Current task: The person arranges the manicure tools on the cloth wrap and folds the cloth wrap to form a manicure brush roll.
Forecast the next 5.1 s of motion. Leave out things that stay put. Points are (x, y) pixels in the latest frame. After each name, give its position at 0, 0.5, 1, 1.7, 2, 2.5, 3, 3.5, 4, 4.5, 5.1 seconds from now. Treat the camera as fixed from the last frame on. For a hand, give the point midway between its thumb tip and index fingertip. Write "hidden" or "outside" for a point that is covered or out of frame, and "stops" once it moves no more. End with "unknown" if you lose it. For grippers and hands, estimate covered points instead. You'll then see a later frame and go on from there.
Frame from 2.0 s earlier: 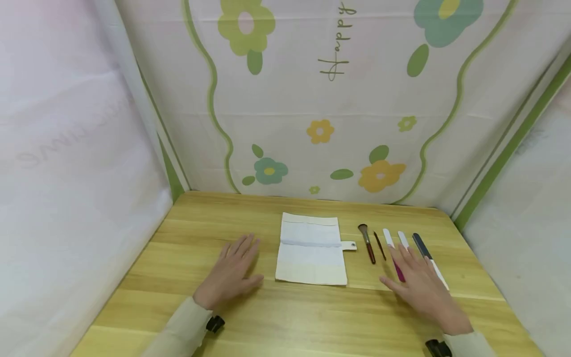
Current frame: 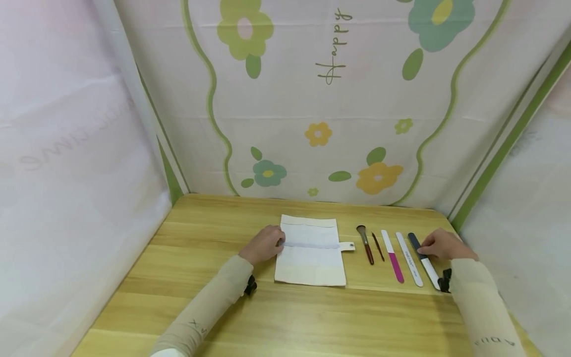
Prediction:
dark blue and white nail file: (425, 260) (419, 253) (399, 239) (345, 219) (319, 215) (295, 204) (291, 209) (293, 216) (296, 220) (291, 230) (290, 233)
left hand: (283, 248) (283, 246) (283, 245) (282, 242) (282, 241) (283, 240) (283, 239) (283, 240) (283, 241) (284, 240) (279, 263)
right hand: (424, 254) (419, 247) (398, 232) (343, 212) (317, 208) (295, 196) (293, 201) (297, 209) (299, 215) (294, 225) (297, 219)

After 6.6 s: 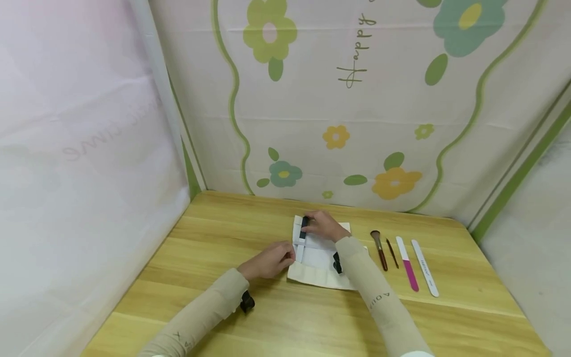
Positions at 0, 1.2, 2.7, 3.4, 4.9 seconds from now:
dark blue and white nail file: (302, 239) (302, 250) stops
left hand: (293, 263) (295, 264) (312, 249) (309, 246) (309, 246)
right hand: (302, 223) (306, 229) (426, 254) (428, 261) (427, 261)

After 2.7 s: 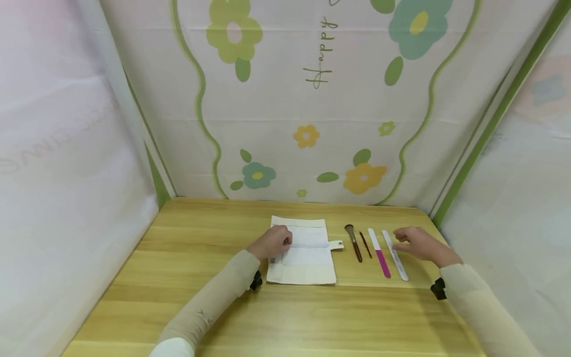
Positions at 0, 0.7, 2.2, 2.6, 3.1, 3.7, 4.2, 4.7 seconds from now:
white nail file with printed text: (395, 255) (395, 256) (392, 250) (379, 240) (341, 224) (301, 215) (292, 207) (290, 215)
right hand: (395, 242) (397, 249) (396, 249) (379, 235) (341, 221) (301, 210) (293, 202) (292, 210)

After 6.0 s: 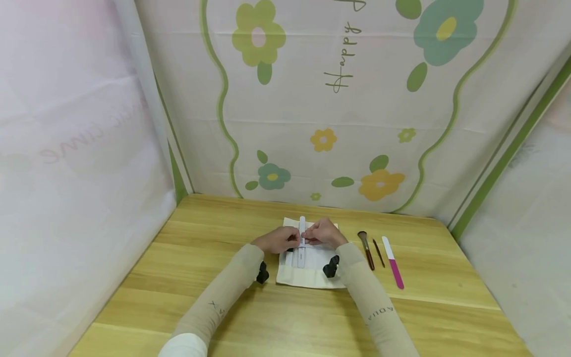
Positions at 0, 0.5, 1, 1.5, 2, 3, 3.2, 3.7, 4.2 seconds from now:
white nail file with printed text: (302, 242) (303, 246) (303, 246) (303, 246) (303, 247) (303, 250) stops
left hand: (298, 246) (300, 246) (295, 265) (295, 281) stops
right hand: (304, 237) (306, 241) (310, 227) (305, 230) (306, 231) (304, 237) stops

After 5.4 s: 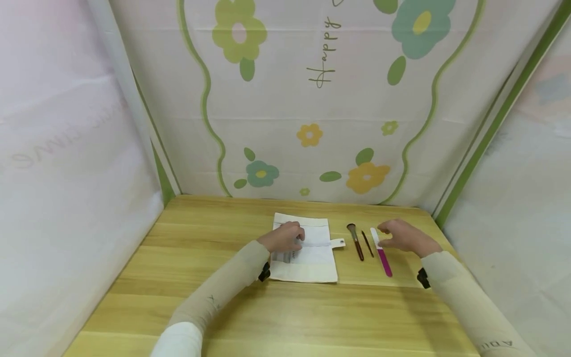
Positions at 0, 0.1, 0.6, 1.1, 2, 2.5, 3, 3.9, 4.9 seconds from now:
pink and white nail file: (381, 252) (381, 252) (381, 251) (381, 252) (380, 250) (380, 249) (369, 228) (307, 205) (302, 221)
right hand: (379, 239) (383, 241) (384, 250) (387, 248) (384, 253) (385, 251) (372, 230) (311, 207) (305, 222)

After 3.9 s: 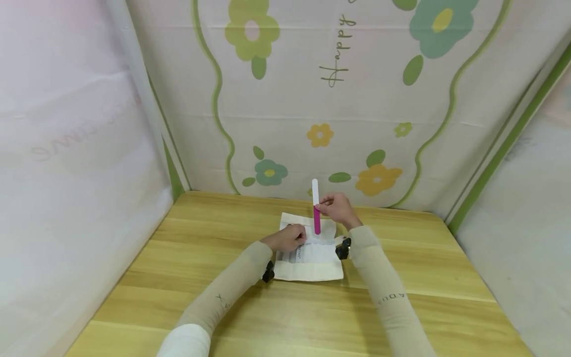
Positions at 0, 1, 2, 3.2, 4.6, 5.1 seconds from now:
pink and white nail file: (316, 206) (310, 221) (309, 236) (309, 246) (310, 254) (310, 254)
left hand: (305, 243) (305, 243) (305, 243) (305, 243) (308, 245) (319, 245)
right hand: (319, 208) (313, 222) (310, 227) (311, 227) (340, 225) (373, 229)

